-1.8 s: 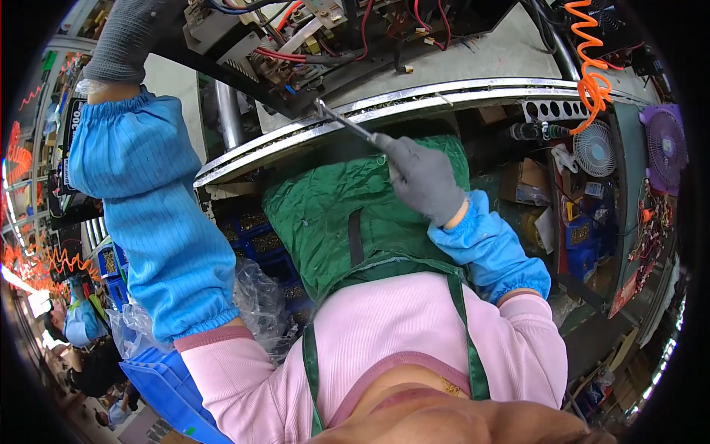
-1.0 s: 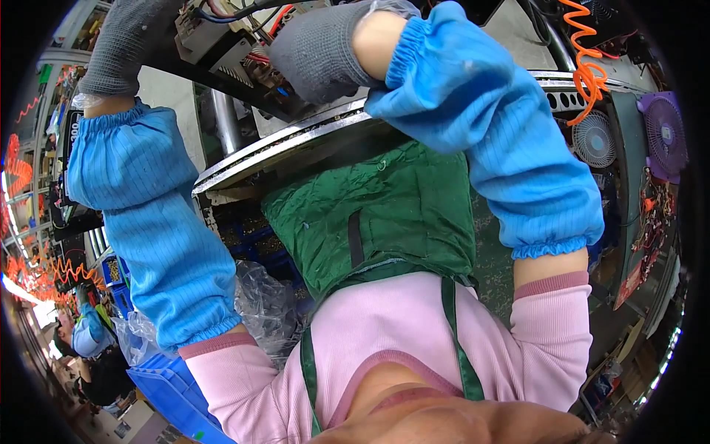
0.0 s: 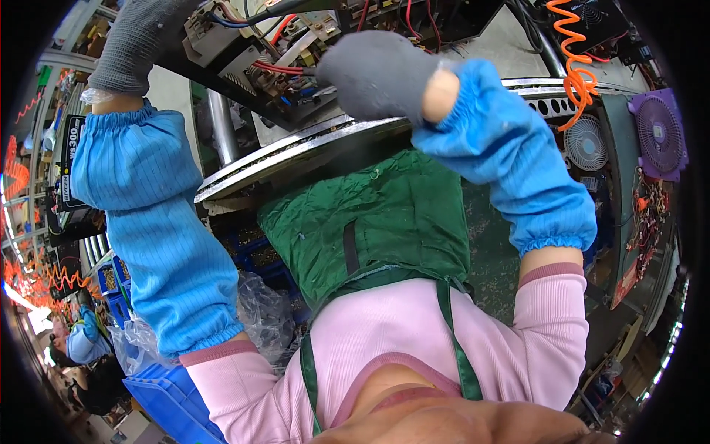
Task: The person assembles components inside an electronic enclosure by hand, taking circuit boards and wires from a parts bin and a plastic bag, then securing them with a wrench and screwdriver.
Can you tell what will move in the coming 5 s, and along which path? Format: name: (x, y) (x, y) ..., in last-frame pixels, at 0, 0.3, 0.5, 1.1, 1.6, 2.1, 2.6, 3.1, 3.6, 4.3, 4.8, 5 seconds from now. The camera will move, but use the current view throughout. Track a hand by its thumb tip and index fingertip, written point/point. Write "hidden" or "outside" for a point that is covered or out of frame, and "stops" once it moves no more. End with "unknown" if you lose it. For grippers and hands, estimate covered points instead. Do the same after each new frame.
silver metal wrench: (309, 72) (314, 90) (317, 101) (344, 138) (356, 103) (308, 87) (333, 103) (348, 112) (357, 120) (390, 86) (348, 92) (340, 96)
left hand: outside outside outside outside outside outside outside outside outside (102, 134)/(105, 97) outside outside
right hand: (354, 88)/(346, 85) (322, 105)/(318, 97) (359, 128)/(348, 116) (376, 169)/(357, 132) (392, 123)/(381, 108) (350, 85)/(339, 82) (329, 89)/(335, 94) (383, 145)/(355, 115) (385, 143)/(366, 114) (436, 97)/(427, 80) (386, 89)/(380, 79) (367, 94)/(364, 87)

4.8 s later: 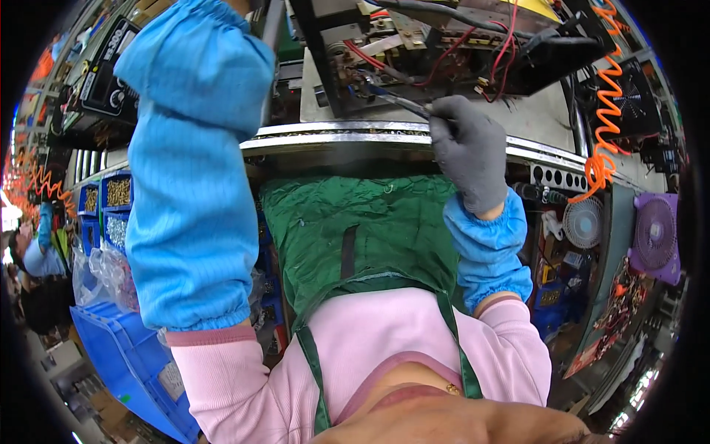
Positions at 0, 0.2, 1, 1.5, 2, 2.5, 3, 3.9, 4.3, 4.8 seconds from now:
silver metal wrench: (408, 105) (400, 107) (377, 123) (400, 119) (384, 89) (372, 103) (401, 118) (416, 102) (397, 110) (378, 119)
right hand: (442, 116)/(440, 105) (425, 114)/(425, 107) (404, 174)/(391, 138) (430, 154)/(425, 137) (405, 91)/(398, 83) (394, 135)/(390, 128) (428, 133)/(421, 117) (437, 110)/(430, 99) (400, 81)/(401, 72) (416, 146)/(396, 121)

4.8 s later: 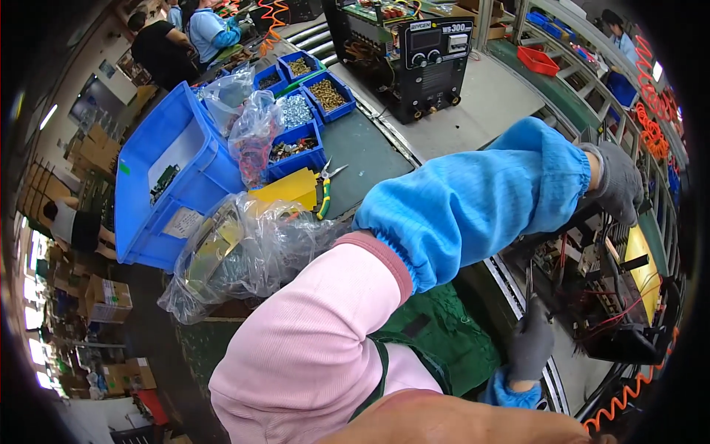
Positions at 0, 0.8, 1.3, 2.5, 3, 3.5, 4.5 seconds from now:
silver metal wrench: (529, 284) (519, 285) (531, 310) (557, 289) (537, 281) (514, 307) (506, 215)
left hand: (624, 222)/(623, 206) (628, 223)/(625, 206) (632, 224)/(629, 208) (638, 222)/(625, 209) (640, 222)/(629, 212) (486, 232)/(489, 230) (494, 225)/(486, 224)
right hand: (526, 321)/(535, 296) (496, 328)/(519, 305) (527, 341)/(537, 328) (566, 297)/(570, 293) (533, 306)/(539, 293) (481, 343)/(486, 330) (538, 264)/(541, 252)

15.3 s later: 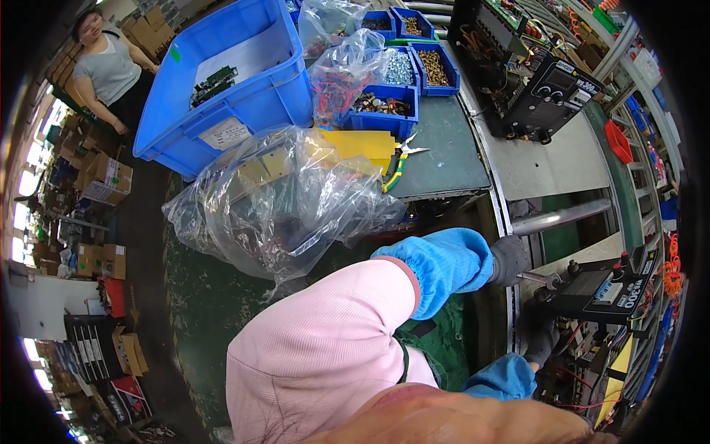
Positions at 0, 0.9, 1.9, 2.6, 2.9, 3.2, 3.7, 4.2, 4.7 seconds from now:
silver metal wrench: (534, 277) (534, 276) (533, 276) (529, 276) (526, 269) (523, 268) (522, 264) stops

